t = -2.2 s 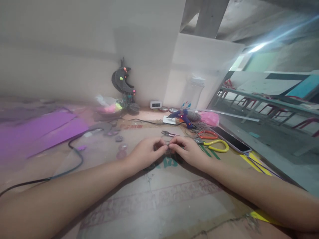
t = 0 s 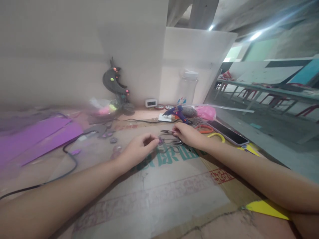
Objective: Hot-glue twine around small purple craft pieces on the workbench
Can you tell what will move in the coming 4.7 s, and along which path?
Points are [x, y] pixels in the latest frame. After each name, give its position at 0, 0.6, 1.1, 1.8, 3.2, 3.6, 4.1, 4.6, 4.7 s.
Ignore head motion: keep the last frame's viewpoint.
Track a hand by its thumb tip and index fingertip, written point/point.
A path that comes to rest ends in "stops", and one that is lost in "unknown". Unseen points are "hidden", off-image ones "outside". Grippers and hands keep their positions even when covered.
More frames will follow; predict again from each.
small purple craft piece: [160, 140] [158, 134] [157, 135] [158, 137] [159, 138] stops
left hand: [159, 140]/[158, 145] [155, 134]/[156, 137] [155, 134]/[156, 136] [158, 137]/[157, 139] [157, 137]/[156, 141] stops
right hand: [174, 132]/[173, 132] [174, 135]/[171, 132] [172, 139]/[170, 135] [171, 139]/[169, 134] [175, 131]/[171, 123] [172, 133]/[170, 128] [183, 121]/[183, 116] [173, 116]/[178, 116] [175, 115]/[179, 116]

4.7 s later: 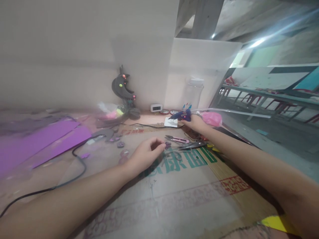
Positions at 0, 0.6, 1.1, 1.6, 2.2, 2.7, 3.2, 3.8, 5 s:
blue hot glue gun: [181, 116] [194, 142] [188, 149] [189, 147] [189, 147] [188, 148] [188, 148] [193, 121] [182, 119]
right hand: [180, 121]/[185, 121] [188, 144]/[188, 145] [183, 153]/[185, 152] [184, 151]/[187, 151] [184, 152]/[188, 152] [184, 151]/[189, 152] [183, 153]/[187, 152] [188, 126]/[190, 127] [177, 140]/[174, 136]

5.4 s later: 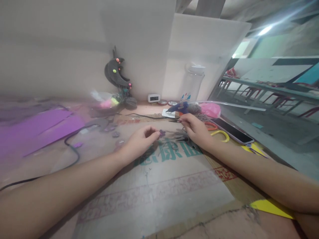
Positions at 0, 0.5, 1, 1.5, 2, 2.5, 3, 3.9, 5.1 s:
small thread snips: [178, 121] [179, 128] [174, 130] [174, 131] stops
left hand: [161, 133]/[158, 137] [162, 134]/[159, 138] [163, 135]/[160, 139] [163, 136]/[161, 140] [163, 136]/[161, 140] stops
right hand: [182, 123]/[178, 123] [181, 122]/[182, 125] [179, 131]/[172, 129] [175, 131]/[171, 132] [176, 132]/[172, 132] [176, 132]/[173, 132] stops

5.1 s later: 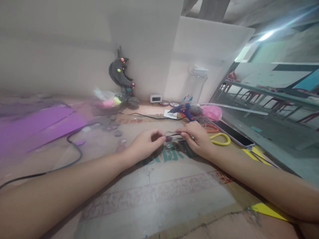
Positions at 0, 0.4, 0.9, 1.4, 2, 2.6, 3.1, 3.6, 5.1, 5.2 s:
left hand: [166, 138]/[165, 142] [167, 138]/[165, 142] [167, 138]/[165, 142] [166, 136]/[164, 141] [164, 135]/[161, 140] [165, 138]/[163, 143] [165, 137]/[163, 142] [166, 137]/[165, 141] [163, 130]/[166, 138] [160, 128]/[163, 135]
right hand: [181, 134]/[176, 134] [181, 134]/[176, 134] [176, 137]/[174, 131] [176, 138]/[172, 131] [177, 139]/[173, 129] [175, 140]/[172, 133] [180, 133]/[176, 125] [174, 138]/[171, 140] [173, 142]/[169, 144] [172, 141]/[170, 144]

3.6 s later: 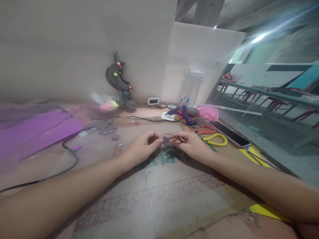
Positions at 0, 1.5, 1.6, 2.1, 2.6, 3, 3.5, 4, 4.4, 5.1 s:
small purple craft piece: [166, 140] [165, 143] [165, 143] [166, 141] [166, 140] [168, 138] [172, 128] stops
small thread snips: [178, 138] [177, 142] [177, 142] [177, 140] [178, 140] [179, 137] [181, 127] stops
left hand: [163, 139]/[162, 144] [159, 133]/[163, 140] [157, 131]/[160, 138] [158, 135]/[159, 134] [155, 132]/[157, 131] [156, 134]/[159, 134] [164, 147]/[169, 148] [154, 140]/[160, 134] [178, 179]/[183, 185] [177, 170]/[171, 182]
right hand: [171, 141]/[168, 143] [170, 144]/[167, 147] [169, 144]/[167, 146] [170, 142]/[166, 143] [170, 141]/[167, 142] [171, 138]/[169, 140] [176, 128]/[174, 130] stops

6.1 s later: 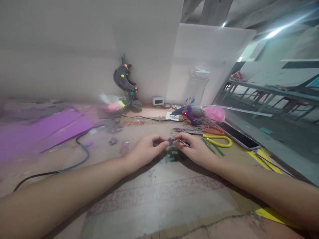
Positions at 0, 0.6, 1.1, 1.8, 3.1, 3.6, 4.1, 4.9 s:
small purple craft piece: [170, 141] [171, 142] [171, 141] [165, 138] [140, 132] stops
small thread snips: [182, 141] [181, 142] [182, 141] [181, 132] [180, 132] [180, 133] stops
left hand: [170, 142]/[170, 147] [170, 144]/[172, 148] [169, 143]/[168, 148] [155, 137]/[164, 136] unknown
right hand: [174, 143]/[172, 143] [174, 144]/[173, 144] [173, 142]/[173, 143] [177, 134]/[178, 136] [178, 135]/[177, 134] [177, 137]/[177, 135] stops

